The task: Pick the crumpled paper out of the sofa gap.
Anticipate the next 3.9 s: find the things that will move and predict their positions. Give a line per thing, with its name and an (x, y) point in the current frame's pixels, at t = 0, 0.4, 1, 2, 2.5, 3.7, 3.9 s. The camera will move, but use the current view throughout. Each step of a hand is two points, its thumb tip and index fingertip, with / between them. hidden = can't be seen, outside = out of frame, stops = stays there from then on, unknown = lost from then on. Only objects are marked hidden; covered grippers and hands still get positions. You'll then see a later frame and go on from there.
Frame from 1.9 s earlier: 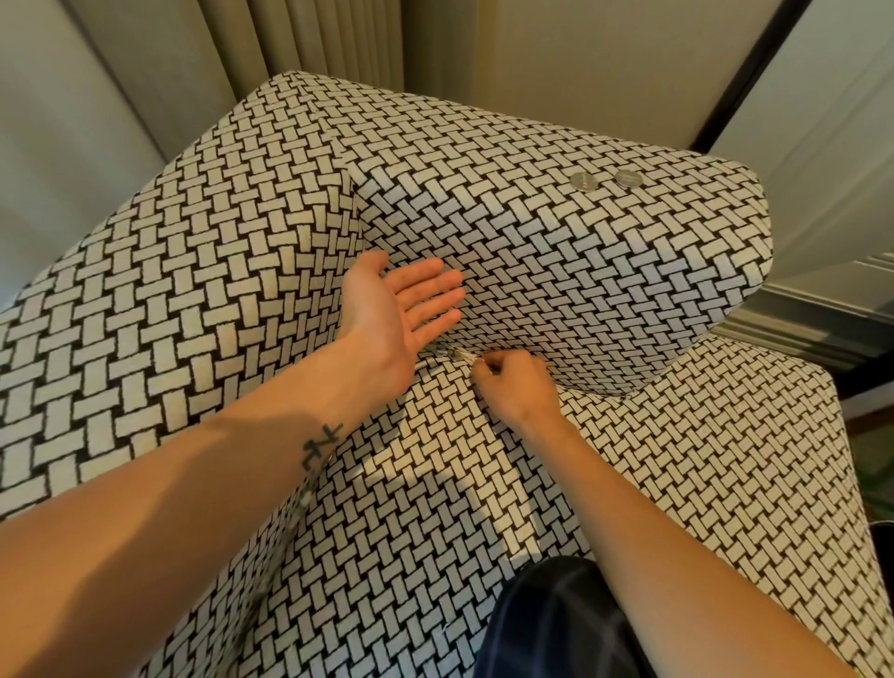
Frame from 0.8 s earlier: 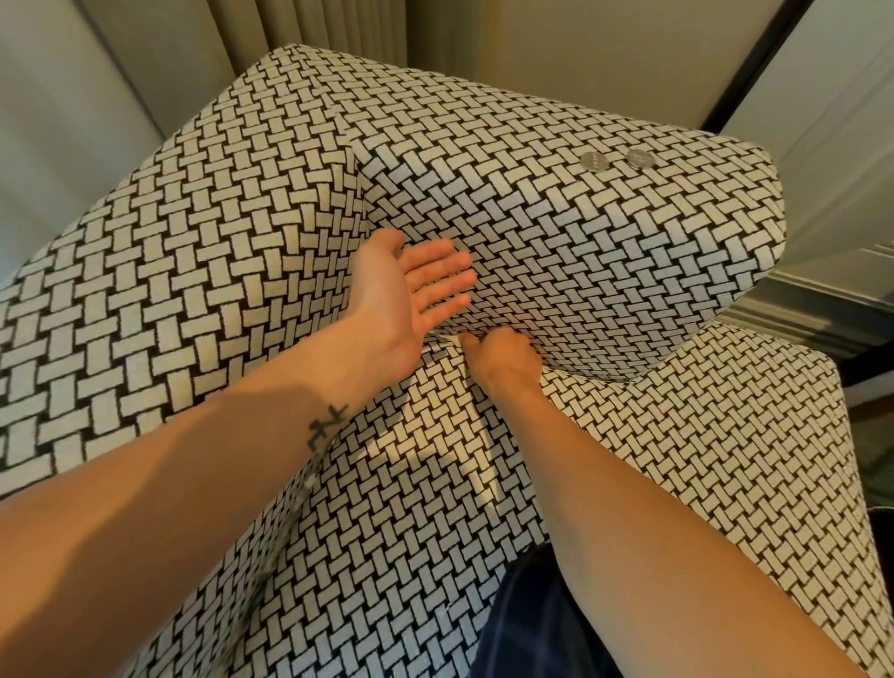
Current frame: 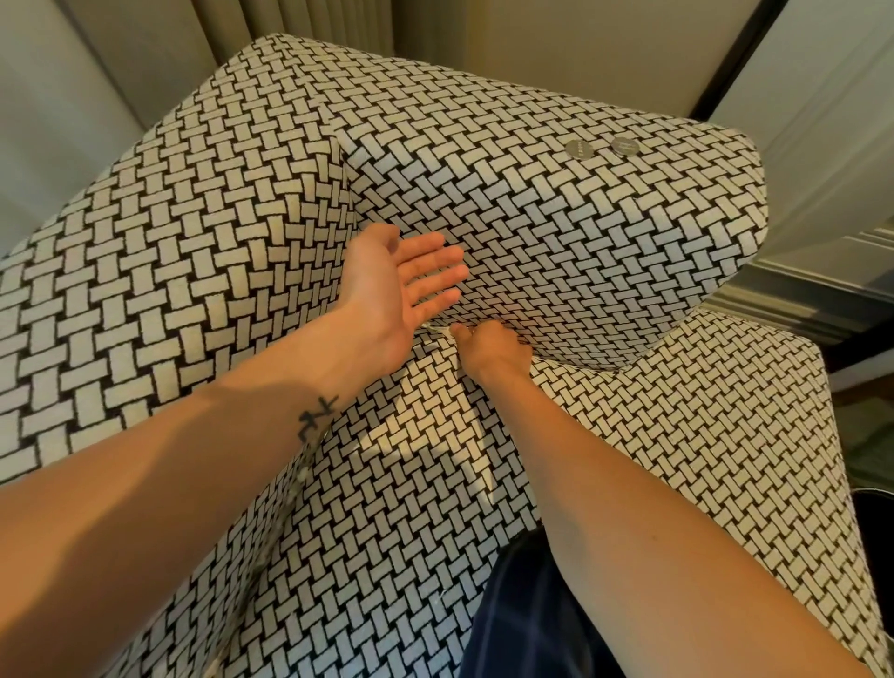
crumpled white paper with printed symbol: hidden hidden (437, 329) (469, 337) (461, 318) (462, 298) (464, 300)
left hand: (392, 240)/(445, 246) (394, 240)/(444, 246) (393, 241)/(443, 248) (483, 320)/(494, 332) (438, 326)/(456, 290) (442, 294)/(450, 297) (446, 295)/(453, 288)
right hand: (459, 321)/(477, 346) (456, 323)/(467, 353) (456, 323)/(458, 359) (486, 333)/(467, 322) (482, 327)/(462, 327) (495, 322)/(470, 319) (498, 326)/(492, 295)

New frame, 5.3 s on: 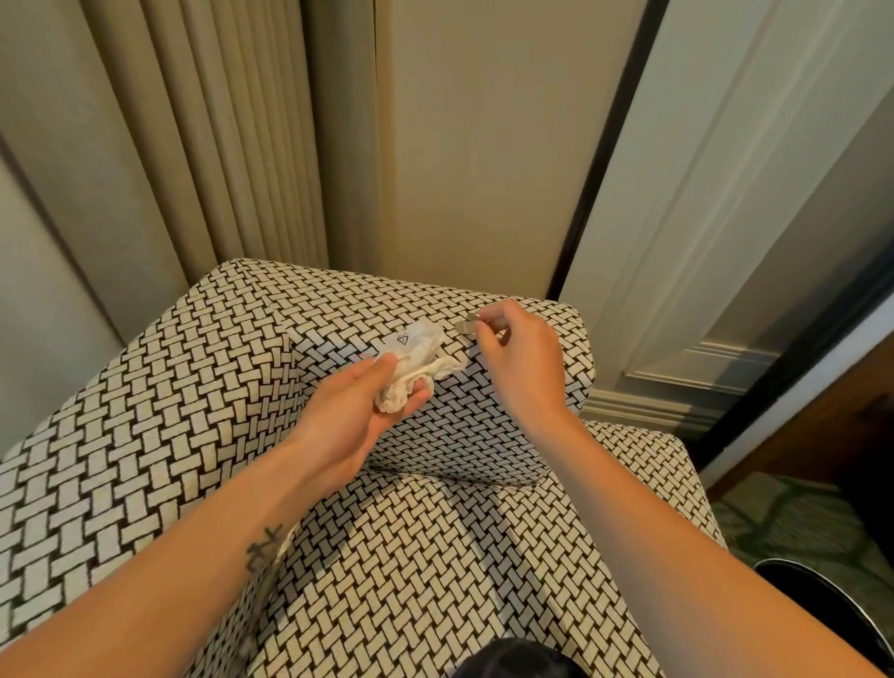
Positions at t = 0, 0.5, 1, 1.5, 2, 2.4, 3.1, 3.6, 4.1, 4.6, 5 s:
crumpled white paper with printed symbol: (416, 362) (418, 374) (423, 382) (425, 385) (424, 385) (424, 388) (420, 396) (409, 429) (366, 434) (357, 426) (356, 427)
silver coin: (497, 331) (495, 328) (493, 324) (495, 326) hidden hidden (461, 325) stops
left hand: (393, 363)/(410, 367) (398, 373)/(417, 379) (401, 380)/(420, 390) (403, 384)/(422, 392) (403, 384)/(421, 391) (403, 387)/(420, 395) (403, 397)/(420, 404) (402, 425)/(413, 419) (343, 441)/(358, 423) (334, 417)/(351, 417) (329, 418)/(350, 420)
right hand: (474, 320)/(471, 317) (472, 330)/(470, 317) (494, 333)/(498, 308) (487, 329)/(485, 324) (455, 324)/(449, 321) (455, 328)/(448, 322) (463, 345)/(461, 323) (431, 419)/(427, 396) (407, 457)/(400, 434) (379, 488)/(399, 488) (354, 476)/(383, 495)

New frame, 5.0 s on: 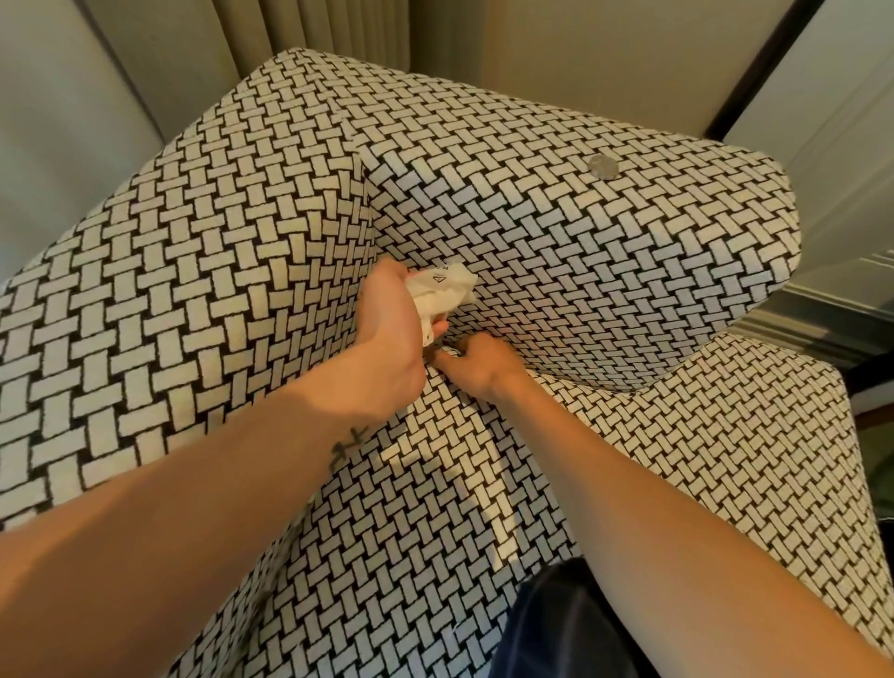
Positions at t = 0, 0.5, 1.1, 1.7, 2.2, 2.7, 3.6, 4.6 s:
crumpled white paper with printed symbol: (439, 294) (440, 314) (434, 308) (422, 298) (420, 298) (444, 312) outside outside
small crumpled white paper: hidden hidden hidden hidden (440, 330) (486, 335) outside hidden
left hand: (407, 278)/(432, 283) (406, 298)/(434, 303) (398, 297)/(427, 298) (385, 291)/(415, 290) (378, 288)/(409, 289) (425, 302)/(442, 301) outside outside
right hand: (427, 350)/(456, 374) (440, 360)/(447, 358) (439, 344)/(441, 360) (434, 335)/(438, 363) (438, 330)/(427, 351) (497, 341)/(486, 334) outside outside

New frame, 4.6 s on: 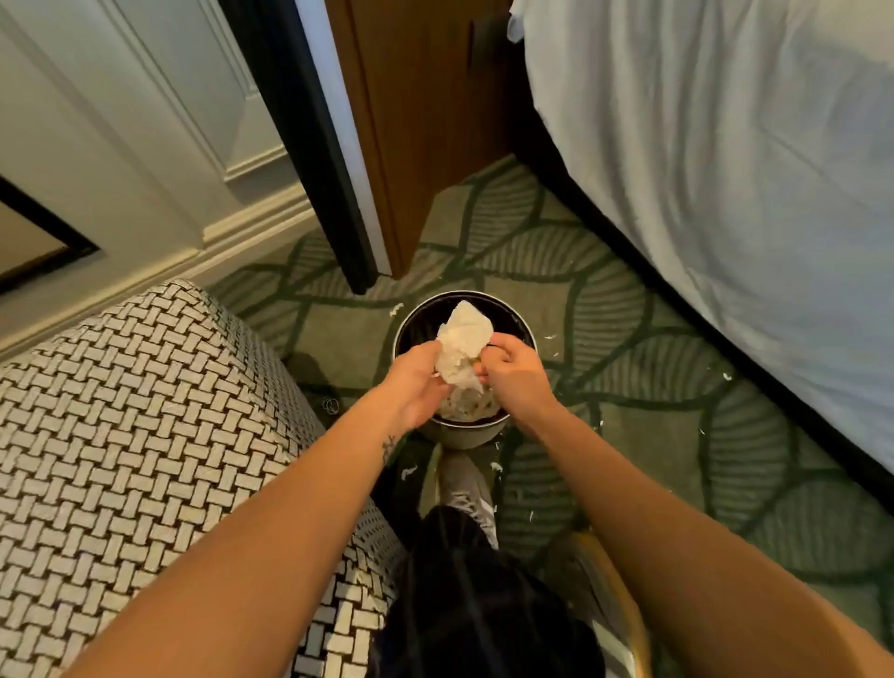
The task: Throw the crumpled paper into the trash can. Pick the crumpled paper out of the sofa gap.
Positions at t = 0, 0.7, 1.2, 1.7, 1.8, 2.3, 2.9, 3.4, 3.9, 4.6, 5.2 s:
crumpled white paper with printed symbol: (462, 345) (441, 403) (441, 403) hidden hidden hidden hidden hidden hidden hidden hidden
left hand: (448, 356)/(463, 353) (340, 361)/(376, 362) outside outside outside outside outside outside outside outside outside
right hand: (483, 359)/(469, 345) (394, 361)/(378, 342) outside outside outside outside outside outside outside outside outside

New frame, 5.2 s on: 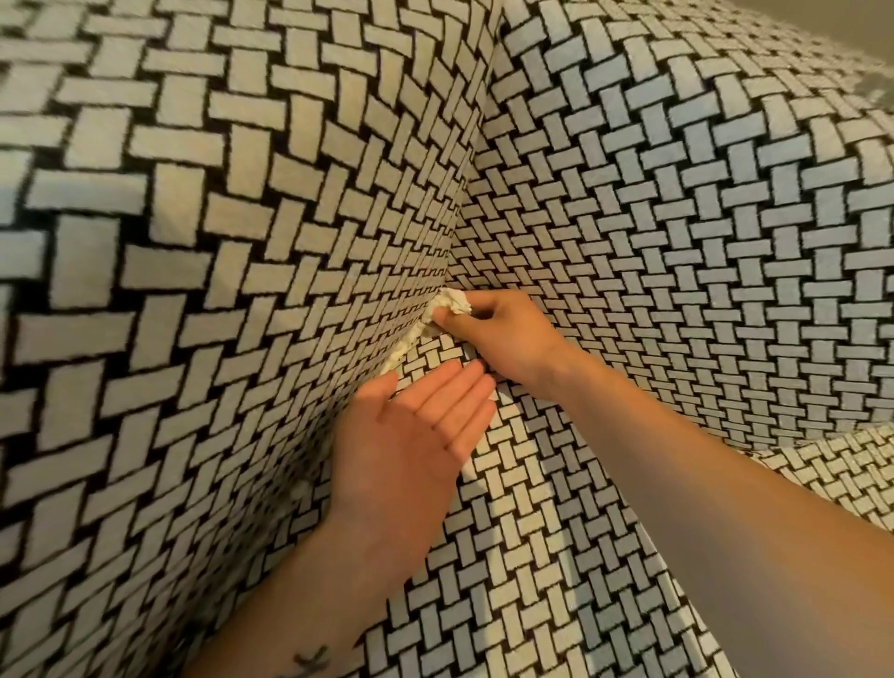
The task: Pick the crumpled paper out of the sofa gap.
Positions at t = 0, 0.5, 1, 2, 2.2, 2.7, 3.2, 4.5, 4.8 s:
crumpled white tissue wad: (448, 302) (462, 350) (437, 408) (463, 434) (461, 433) (464, 436) (464, 438) (431, 410) (418, 410)
twisted white tissue piece: hidden (391, 347) (391, 347) (391, 347) (391, 347) (391, 347) (391, 347) (412, 331) (409, 332)
left hand: (400, 371)/(471, 365) (405, 365)/(461, 356) (438, 371)/(437, 334) (405, 364)/(504, 382) (407, 360)/(505, 382) (411, 367)/(503, 387) (414, 373)/(498, 387) (417, 375)/(444, 348) (400, 381)/(429, 347)
right hand: (438, 312)/(427, 316) (446, 371)/(431, 332) (463, 326)/(448, 302) (387, 355)/(416, 333) (388, 349)/(416, 330) (408, 329)/(419, 343) (405, 332)/(427, 349) (435, 327)/(429, 323) (432, 327)/(430, 332)

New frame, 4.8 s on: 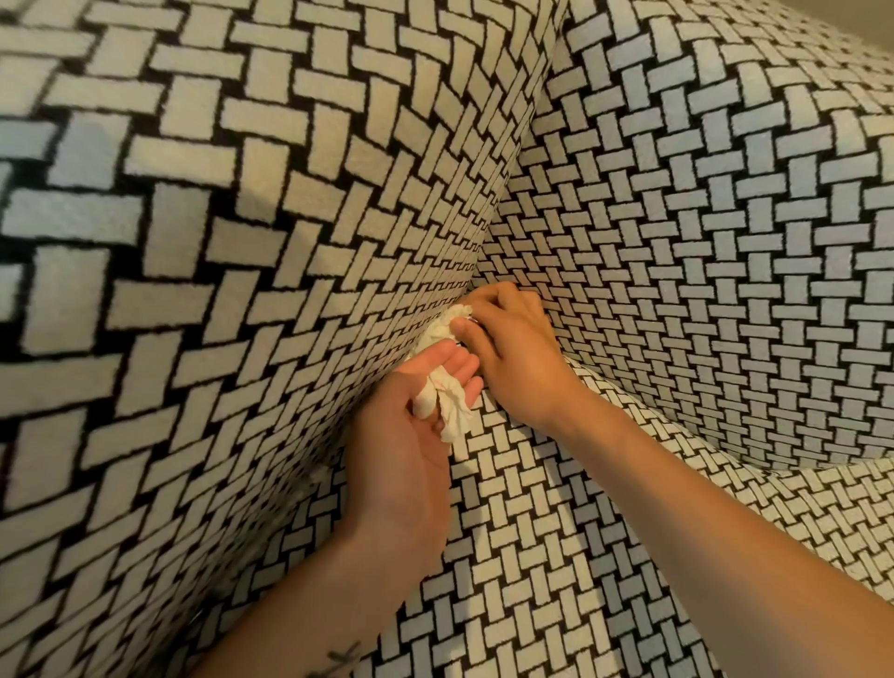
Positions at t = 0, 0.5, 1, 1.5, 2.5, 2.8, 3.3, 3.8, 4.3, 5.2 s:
crumpled white tissue wad: (443, 403) (453, 401) (460, 398) (460, 396) (468, 387) (464, 384) (457, 393) (455, 399) (460, 399) (471, 401)
twisted white tissue piece: (444, 324) (472, 317) (487, 311) (499, 311) (471, 332) (457, 336) (453, 349) (456, 350) (455, 354) hidden
left hand: (427, 372)/(458, 341) (447, 364)/(467, 337) (438, 364)/(465, 331) (438, 367)/(469, 336) (458, 363)/(466, 329) (447, 360)/(450, 332) (429, 365)/(453, 343) (428, 378)/(452, 350) (435, 378)/(456, 348) (454, 377)/(474, 344)
right hand: (458, 321)/(454, 326) (500, 311)/(477, 317) (518, 307)/(495, 312) (526, 312)/(503, 319) (480, 386)/(452, 339) (512, 328)/(475, 317) (425, 347)/(435, 335) (430, 346)/(434, 354) (431, 340)/(441, 355) (477, 368)/(451, 359)

